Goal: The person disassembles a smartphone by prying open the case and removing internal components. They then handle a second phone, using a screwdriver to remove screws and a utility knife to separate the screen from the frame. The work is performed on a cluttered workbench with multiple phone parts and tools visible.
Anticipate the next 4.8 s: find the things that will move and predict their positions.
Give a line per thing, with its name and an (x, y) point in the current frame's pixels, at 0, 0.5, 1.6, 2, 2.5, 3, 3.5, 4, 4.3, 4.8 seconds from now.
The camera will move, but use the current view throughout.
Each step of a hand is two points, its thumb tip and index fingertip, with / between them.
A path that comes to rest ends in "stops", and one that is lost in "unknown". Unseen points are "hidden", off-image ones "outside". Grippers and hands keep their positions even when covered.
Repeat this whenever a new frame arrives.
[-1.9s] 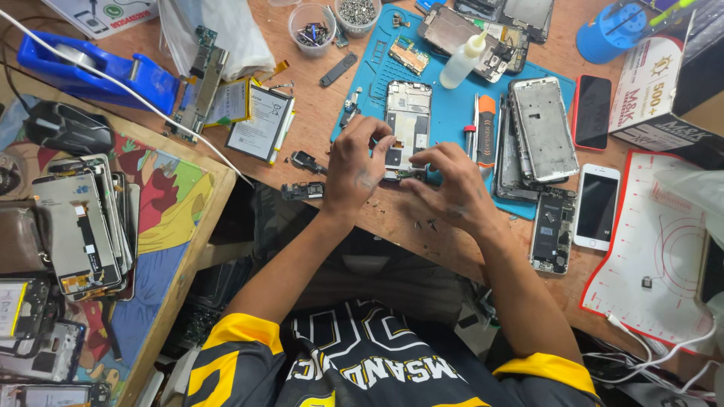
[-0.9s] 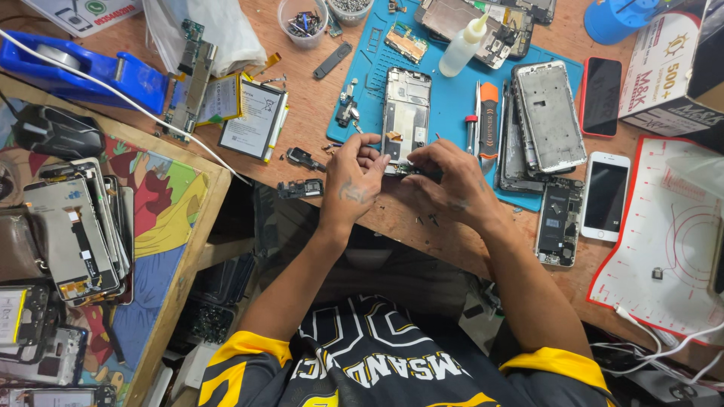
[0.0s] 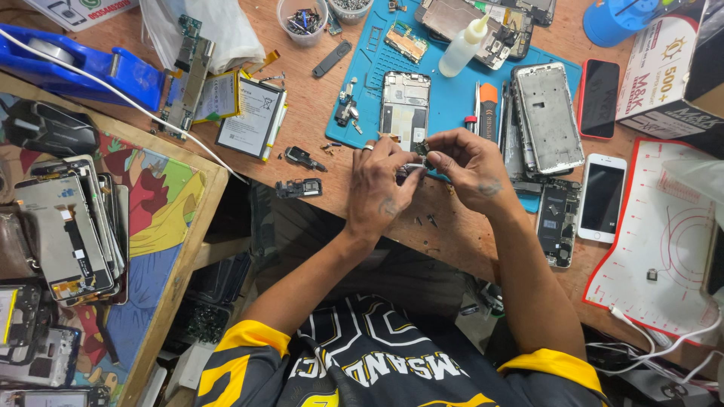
small dark circuit board: (415, 156) (418, 157) (417, 149) (405, 167) (293, 157) (217, 281) (174, 350) hidden hidden hidden
left hand: (424, 173)/(417, 159) (429, 164)/(430, 151) (409, 156)/(409, 142) (397, 161)/(393, 160) (278, 154)/(268, 140) (257, 211)/(254, 210) (170, 345)/(165, 338) (180, 329)/(176, 319) (276, 254)/(273, 243) (387, 180)/(377, 149)
right hand: (431, 156)/(427, 144) (437, 158)/(432, 142) (431, 160)/(432, 135) (423, 164)/(424, 139) (412, 157)/(412, 144) (413, 154)/(415, 141) (401, 153)/(407, 149) (421, 147)/(423, 140) (434, 146)/(436, 136) (428, 165)/(425, 152)

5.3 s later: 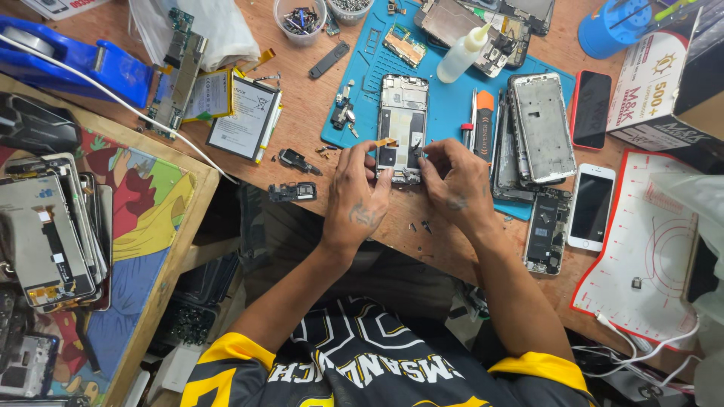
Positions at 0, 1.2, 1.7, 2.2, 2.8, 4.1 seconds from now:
opened smartphone with black screen: (403, 129) (405, 128) (405, 128) (405, 128) (404, 128) (404, 109)
left hand: (391, 171)/(374, 146) (403, 171)/(404, 164) unknown
right hand: (421, 158)/(427, 151) (438, 148)/(440, 140) (440, 148)/(442, 139) (437, 152)/(439, 141) (432, 154)/(433, 142) (419, 171)/(418, 136)

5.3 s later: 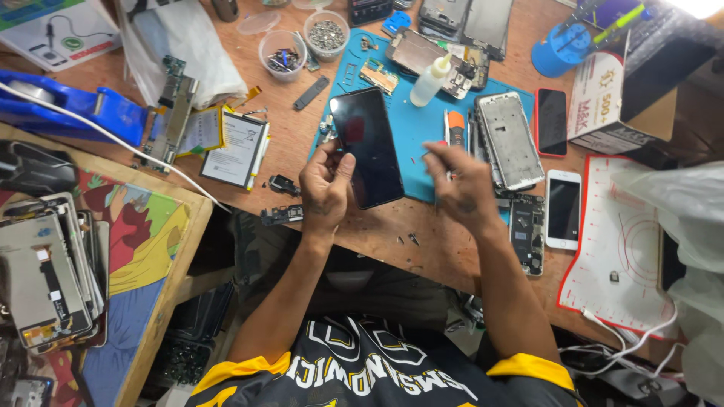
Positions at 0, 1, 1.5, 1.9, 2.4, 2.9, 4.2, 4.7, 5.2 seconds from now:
opened smartphone with black screen: (368, 147) (380, 175) (377, 174) (383, 170) (393, 180) (400, 185) (405, 196) (398, 191) (392, 190)
orange and black utility knife: (456, 136) (457, 145) (448, 151) (489, 130) (476, 127) (482, 125) (483, 133) (485, 137) (482, 158)
silver tweezers: (447, 131) (447, 131) (438, 141) (459, 142) stops
left hand: (352, 154)/(351, 138) (370, 167)/(358, 149) (392, 176)/(356, 135) (396, 188)/(366, 134) (403, 205)/(375, 142) (410, 211)/(386, 149) (425, 220)/(398, 160) (417, 213)/(389, 156) (418, 204)/(384, 154)
right hand: (430, 160)/(426, 150) (447, 171)/(469, 145) (451, 168)/(464, 158) (463, 141)/(478, 139) (427, 152)/(443, 143) (434, 150)/(446, 139) (446, 167)/(453, 151) (431, 162)/(446, 151) (427, 164)/(440, 162)

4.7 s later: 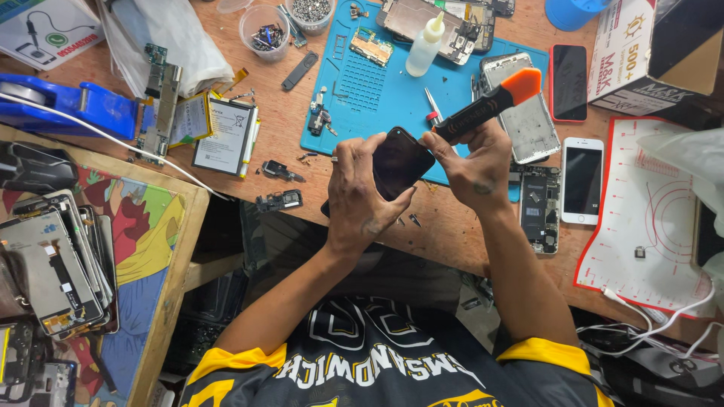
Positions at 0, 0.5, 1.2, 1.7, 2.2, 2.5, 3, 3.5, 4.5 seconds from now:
orange and black utility knife: (485, 107) (481, 130) (488, 130) (488, 114) (483, 106) (495, 115) (498, 130) (488, 117) (491, 129)
left hand: (415, 193)/(380, 134) (415, 184)/(374, 133) (412, 185)/(379, 134) (414, 189)/(381, 136) (413, 190)/(386, 136) (412, 189)/(389, 132) (414, 192)/(393, 136) stops
right hand: (426, 138)/(442, 126) (421, 141)/(436, 138) (425, 145)/(448, 148) (432, 143)/(449, 145) (440, 140)/(457, 139) (455, 145)/(450, 133) (456, 159)/(458, 140) (446, 147)/(446, 132) (455, 157)/(455, 143)

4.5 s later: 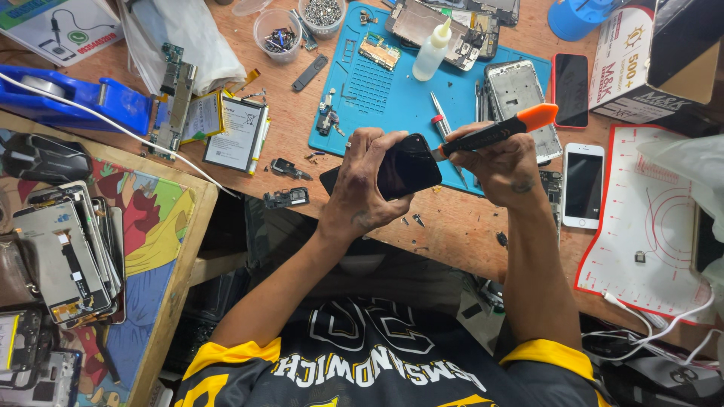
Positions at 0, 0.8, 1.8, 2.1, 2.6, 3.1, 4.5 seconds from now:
opened smartphone with black screen: (389, 171) (393, 171) (383, 161) (378, 159) (373, 157) (379, 165) (379, 163)
orange and black utility knife: (498, 130) (499, 137) (497, 137) (492, 149) (483, 164) (493, 128) (484, 138)
left hand: (414, 194)/(404, 134) (415, 196)/(401, 131) (411, 181)/(388, 123) (406, 174)/(374, 120) (402, 170)/(367, 120) (406, 181)/(382, 125) (410, 187)/(390, 125)
right hand: (461, 157)/(461, 143) (451, 161)/(456, 140) (444, 146)/(452, 133) (436, 152)/(449, 139) (433, 155)/(447, 147) (442, 149)/(449, 142) (435, 142)/(447, 140)

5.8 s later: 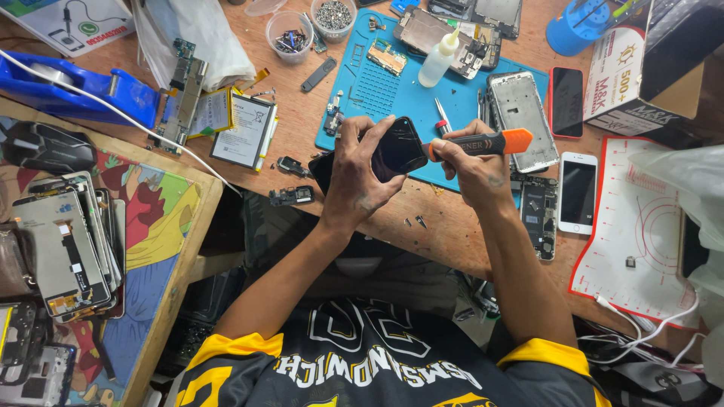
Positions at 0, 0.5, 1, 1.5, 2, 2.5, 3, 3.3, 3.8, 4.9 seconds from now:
opened smartphone with black screen: (379, 156) (374, 144) (375, 147) (375, 143) (380, 138) (382, 137) (393, 131) (392, 127) (388, 136) (383, 138)
orange and black utility knife: (480, 145) (473, 141) (472, 140) (470, 146) (475, 140) (479, 140) (492, 138) (480, 161) (485, 157) (474, 154)
left hand: (406, 176)/(392, 116) (401, 174)/(384, 107) (403, 171)/(383, 107) (404, 173)/(383, 110) (411, 163)/(381, 100) (416, 164)/(387, 96) (429, 154)/(392, 89) (427, 143)/(376, 90) (422, 151)/(367, 103) (418, 148)/(361, 110)
right hand: (438, 141)/(452, 142) (435, 135)/(446, 136) (438, 130)/(448, 132) (430, 135)/(446, 139) (439, 126)/(453, 129) (445, 127)/(458, 131) (457, 122)/(469, 124) (448, 146)/(458, 136) (454, 141)/(461, 138) (446, 144)/(449, 140)

